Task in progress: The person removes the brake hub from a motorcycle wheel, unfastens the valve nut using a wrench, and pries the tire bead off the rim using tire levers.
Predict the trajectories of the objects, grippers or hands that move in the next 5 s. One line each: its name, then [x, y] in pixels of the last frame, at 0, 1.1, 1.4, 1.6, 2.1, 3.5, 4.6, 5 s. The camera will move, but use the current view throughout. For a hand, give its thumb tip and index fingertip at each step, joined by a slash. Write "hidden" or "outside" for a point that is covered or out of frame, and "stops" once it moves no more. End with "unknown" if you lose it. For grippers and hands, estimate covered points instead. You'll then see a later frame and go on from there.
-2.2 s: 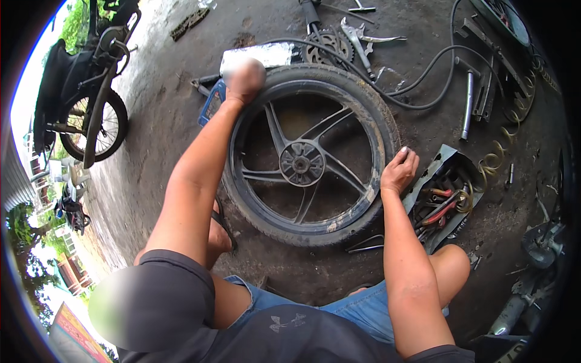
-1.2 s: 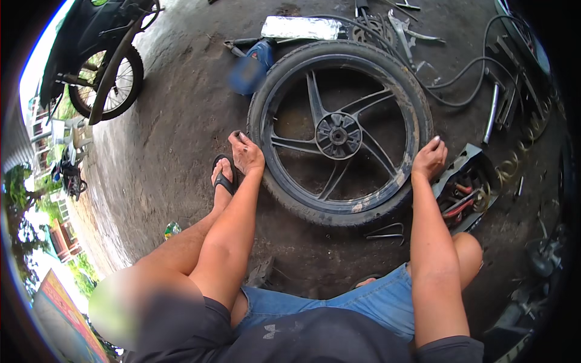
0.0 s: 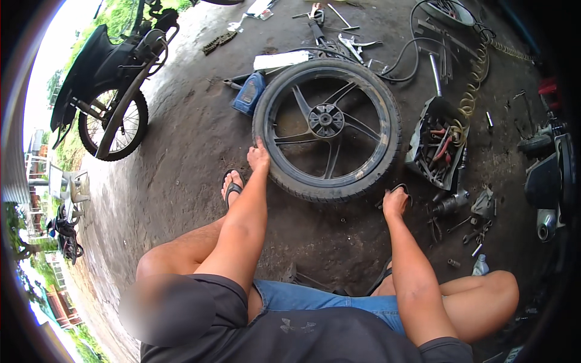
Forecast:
motorcycle wheel with tire: [326, 121] [334, 137] [336, 136] [337, 136] [335, 136] [336, 136] [329, 133] [329, 129]
bent metal tire lever: [396, 191] [288, 157] [289, 161] [290, 161] [289, 161] [290, 160] [380, 150] [385, 190]
left hand: [256, 135]/[253, 148] [256, 162]/[258, 169] unknown
right hand: [390, 187]/[394, 190] [289, 151]/[288, 160] [289, 156]/[288, 164] [291, 156]/[289, 163] [289, 157]/[288, 163] [290, 158]/[286, 165] [378, 156]/[379, 159] [390, 189]/[390, 182]

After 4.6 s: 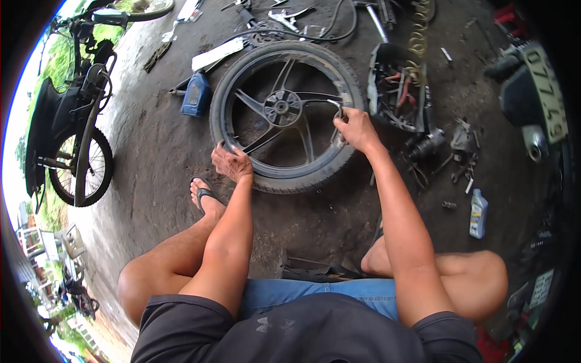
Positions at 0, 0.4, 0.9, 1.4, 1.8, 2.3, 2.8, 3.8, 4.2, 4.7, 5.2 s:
bent metal tire lever: [338, 111] [354, 171] [362, 177] [351, 171] [348, 161] [351, 166] [362, 162] [382, 163] [370, 155] stops
bent metal tire lever: [372, 178] [372, 178] [372, 178] [372, 178] [372, 178] [372, 178] [372, 178] [372, 178] [378, 159] [370, 144] [355, 163]
left hand: [236, 143]/[225, 140] [337, 160]/[328, 144] [342, 165]/[325, 151] [342, 166]/[326, 149] [336, 163]/[329, 152] [323, 162]/[323, 152] [329, 164]/[321, 150] [341, 165]/[324, 151] stops
right hand: [337, 118]/[341, 121] [360, 148]/[358, 141] [359, 167]/[352, 157] [343, 154]/[347, 153] [332, 143]/[335, 147] [322, 153]/[324, 149] [336, 142]/[337, 146] [390, 140]/[385, 149] [371, 158]/[382, 160] [367, 144]/[366, 143] [350, 154]/[350, 150]

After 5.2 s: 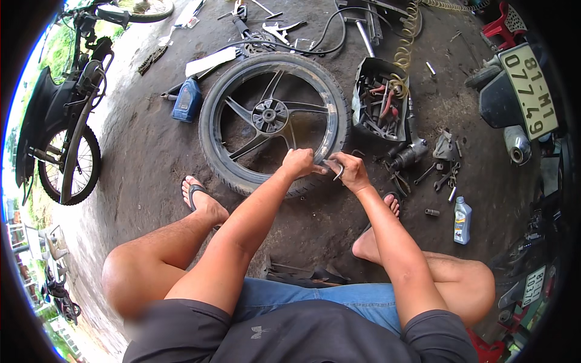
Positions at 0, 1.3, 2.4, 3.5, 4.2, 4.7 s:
motorcycle wheel with tire: [270, 116] [275, 116] [271, 115] [271, 140] stops
bent metal tire lever: [338, 170] [321, 159] [323, 152] [338, 172] [330, 171] [326, 171]
left hand: [326, 175]/[309, 162] [269, 169]/[266, 158] [241, 162]/[233, 158] [297, 68]/[287, 72] [260, 69]/[257, 71] [233, 84]/[231, 85]
right hand: [333, 163]/[333, 159] [316, 144]/[321, 160] [314, 141]/[321, 156] [324, 176]/[330, 183] [317, 171]/[325, 181] [317, 170]/[326, 180]

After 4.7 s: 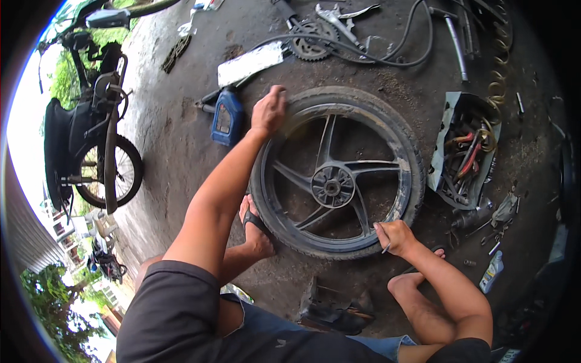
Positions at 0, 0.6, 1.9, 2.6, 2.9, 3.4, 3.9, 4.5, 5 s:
motorcycle wheel with tire: [332, 186] [338, 185] [338, 168] [331, 167] [339, 170] [334, 179] [331, 171] [294, 162] [293, 169]
bent metal tire lever: [422, 216] [422, 216] [422, 216] [422, 216] [422, 216] [422, 216] [422, 205] [409, 203] [386, 227]
bent metal tire lever: [386, 243] [389, 239] [377, 191] [361, 186] [366, 188] [381, 195] [381, 204] [327, 206] [331, 217]
left hand: [283, 93]/[280, 91] [245, 161]/[244, 161] [246, 174]/[250, 175] [243, 179]/[241, 179] [305, 168]/[304, 160] [388, 178]/[389, 166] [385, 208]/[365, 203] [333, 210]/[318, 201] [335, 220]/[330, 211]
right hand: [377, 226]/[384, 235] [380, 223]/[385, 232] [373, 178]/[377, 184] [359, 185]/[362, 174] [363, 189]/[368, 176] [376, 206]/[382, 194] [414, 203]/[421, 198] [406, 202]/[411, 198] [393, 220]/[384, 213]

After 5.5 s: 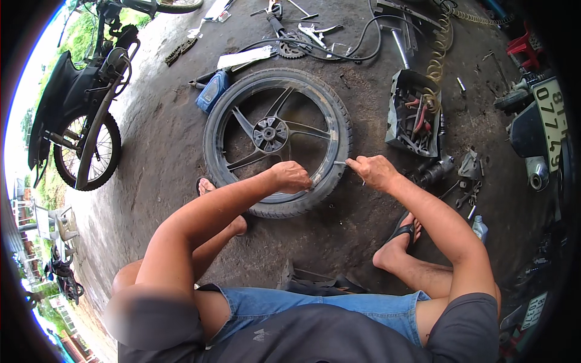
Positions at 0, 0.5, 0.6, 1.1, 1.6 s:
bent metal tire lever: [354, 166] [356, 168] [352, 168] [345, 179] [336, 161]
left hand: [306, 189]/[302, 184] [305, 189]/[301, 185] [308, 190]/[302, 185] [307, 183]/[288, 180] [306, 183]/[290, 182]
right hand: [360, 169]/[350, 162] [359, 170]/[349, 162] [356, 167]/[350, 162] [332, 166]/[328, 162] [324, 147]/[322, 147]

